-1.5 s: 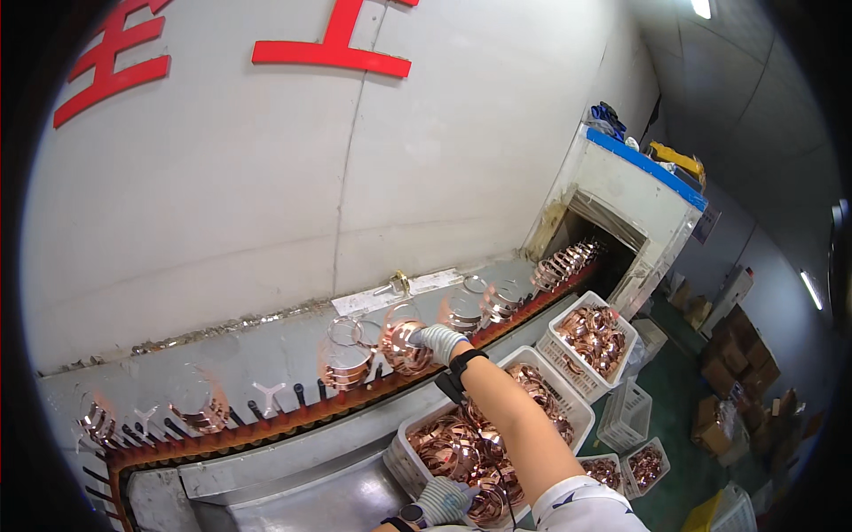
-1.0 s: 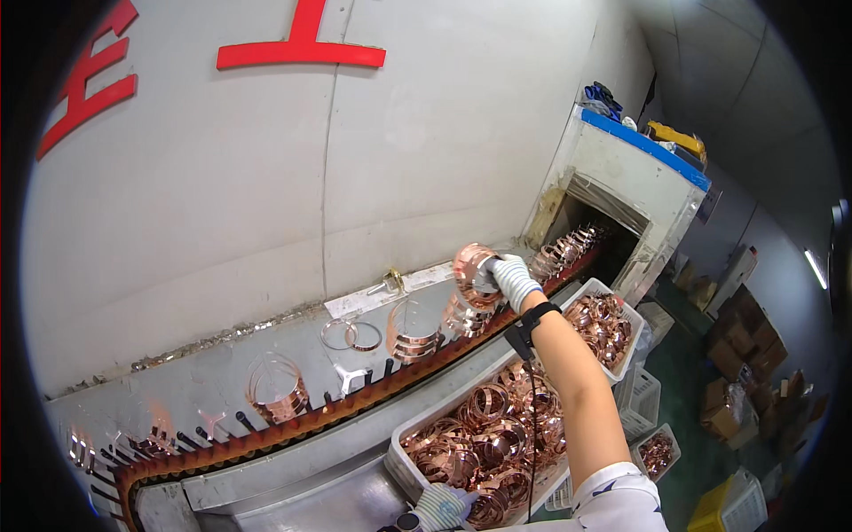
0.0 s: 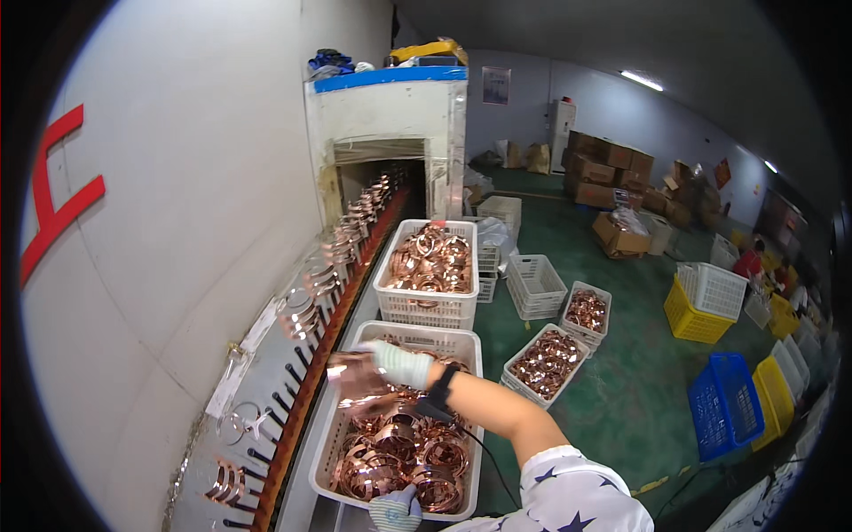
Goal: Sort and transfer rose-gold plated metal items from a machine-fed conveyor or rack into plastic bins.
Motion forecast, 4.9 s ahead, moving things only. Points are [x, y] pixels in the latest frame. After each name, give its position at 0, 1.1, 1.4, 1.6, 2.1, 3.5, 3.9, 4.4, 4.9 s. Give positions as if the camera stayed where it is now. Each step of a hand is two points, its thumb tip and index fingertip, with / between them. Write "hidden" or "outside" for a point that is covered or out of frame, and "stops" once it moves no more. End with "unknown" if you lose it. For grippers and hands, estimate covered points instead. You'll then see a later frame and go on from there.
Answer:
large bunch of rose-gold rings: [359, 379] [487, 401] [474, 407] [463, 389] [274, 327] [267, 395] [264, 329] [289, 355] [277, 393]
left hand: [413, 496]/[414, 487] [414, 496]/[419, 484] [419, 504]/[418, 492] [423, 505]/[421, 492] [426, 505]/[423, 494] [418, 492]/[416, 481] [417, 486]/[417, 480] stops
right hand: [353, 377]/[337, 362] [473, 394]/[465, 389] [451, 421]/[450, 408] [440, 407]/[431, 393] [269, 338]/[262, 331] [258, 381]/[257, 396] [254, 302]/[248, 320] [274, 325]/[277, 325] [273, 378]/[268, 367]

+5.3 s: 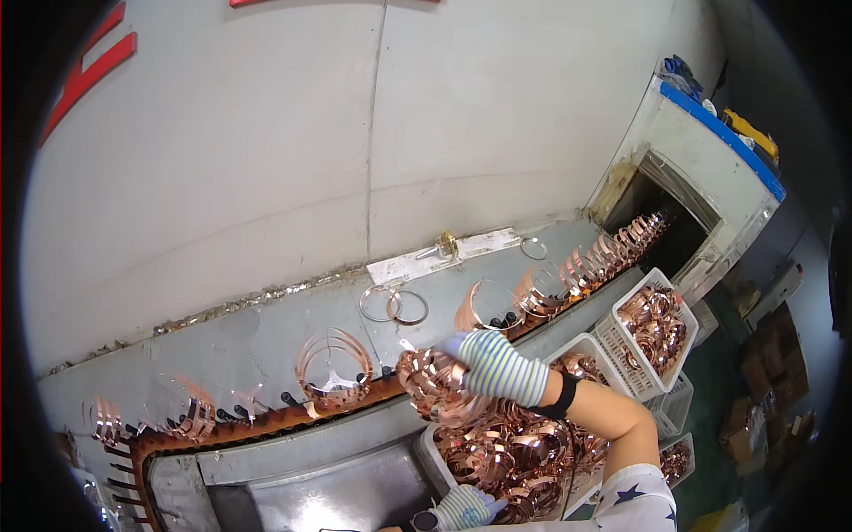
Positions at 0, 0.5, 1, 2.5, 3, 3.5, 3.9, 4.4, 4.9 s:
large bunch of rose-gold rings: [442, 384] [506, 320] [484, 326] [563, 272] [533, 300] [609, 397] [570, 441] stops
right hand: [441, 384]/[434, 365] [525, 297]/[502, 298] [464, 317]/[457, 320] [560, 290]/[564, 272] [558, 265]/[534, 272] [607, 413]/[612, 389] [588, 463]/[600, 437] [545, 491]/[573, 471] [550, 482]/[577, 468]

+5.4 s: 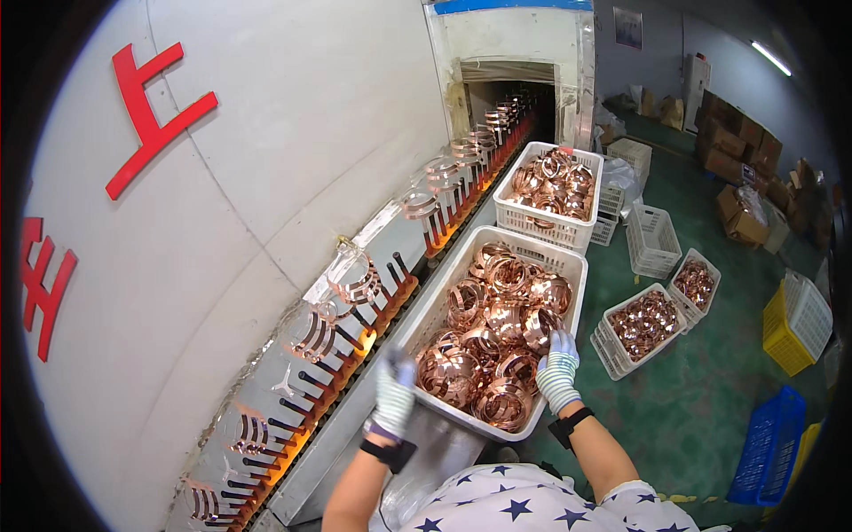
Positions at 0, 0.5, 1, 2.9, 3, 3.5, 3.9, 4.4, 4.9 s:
small bunch of rose-gold rings: [357, 282] [314, 318] [328, 302] [389, 250] [338, 265] [475, 327] [494, 356] stops
small bunch of rose-gold rings: hidden hidden hidden hidden hidden hidden hidden [359, 274] [330, 294]
left hand: [414, 365]/[399, 349] [307, 306]/[316, 315] [312, 316]/[300, 292] [380, 239]/[383, 244] [334, 271]/[325, 262] [463, 321]/[453, 297] [478, 387]/[473, 355] [396, 315]/[383, 314] [312, 291]/[297, 276]
right hand: [545, 359]/[554, 332] [541, 358]/[548, 333] [540, 362]/[545, 336] [537, 368]/[544, 343] [516, 365]/[521, 339] [531, 364]/[537, 339] [538, 362]/[545, 339] [513, 382]/[518, 356] [515, 379]/[518, 355]

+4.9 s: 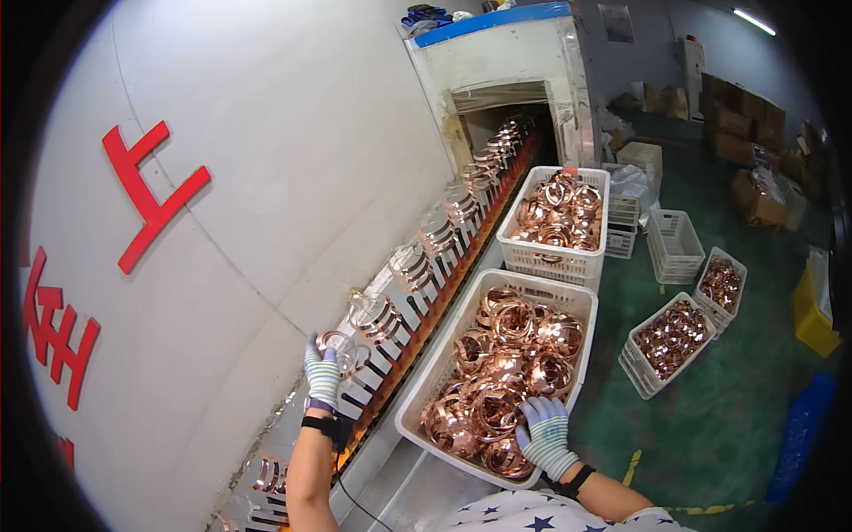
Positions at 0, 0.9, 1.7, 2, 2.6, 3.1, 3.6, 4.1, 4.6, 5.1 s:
white plastic bin full of rose-gold rings: [502, 379] [502, 379] [519, 379] [510, 377] [624, 371] [718, 309] [738, 263] [720, 273] [717, 267] [716, 263]
small bunch of rose-gold rings: [338, 354] [376, 318] hidden hidden hidden hidden hidden hidden hidden hidden
left hand: [322, 350]/[307, 336] [368, 312]/[369, 305] [415, 390]/[405, 374] [418, 402]/[411, 394] [556, 415]/[553, 400] [678, 326]/[677, 324] [729, 286]/[723, 286] [740, 287]/[740, 290] [675, 256]/[670, 251] [667, 254]/[664, 256]
right hand: [518, 430]/[520, 408] [540, 417]/[553, 393] [546, 406]/[557, 398] [565, 399]/[573, 389] [675, 384]/[675, 375] [760, 313]/[756, 306] [764, 246]/[761, 244] [736, 258]/[732, 257] [737, 252]/[735, 253] [737, 252]/[734, 250]

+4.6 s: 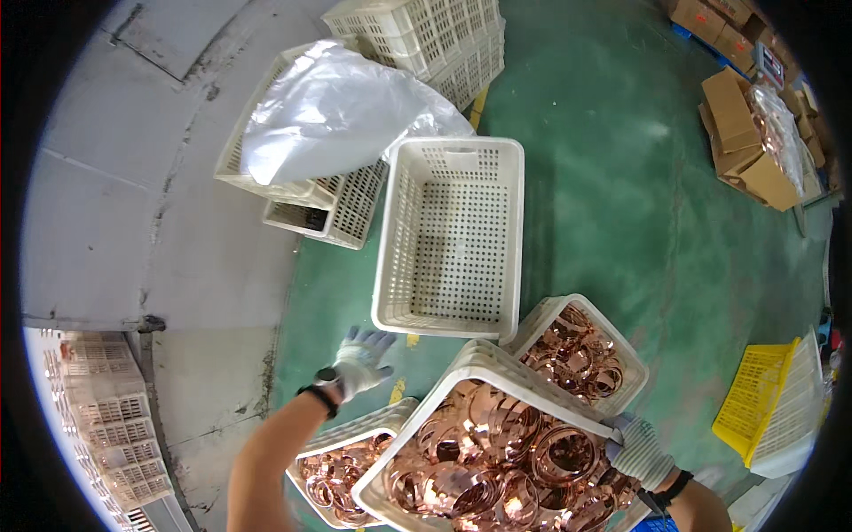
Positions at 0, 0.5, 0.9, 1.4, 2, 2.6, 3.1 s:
empty white perforated plastic bin: [450, 239] [443, 216] [373, 250] [99, 311] hidden hidden hidden
left hand: [389, 368]/[389, 335] [413, 301]/[410, 300] [322, 230]/[318, 206] [46, 312]/[48, 263] unknown
right hand: [608, 445]/[605, 431] [602, 455]/[604, 435] [602, 440]/[603, 422] [596, 434]/[613, 402] [328, 496]/[339, 458] outside [187, 531]/[187, 531]

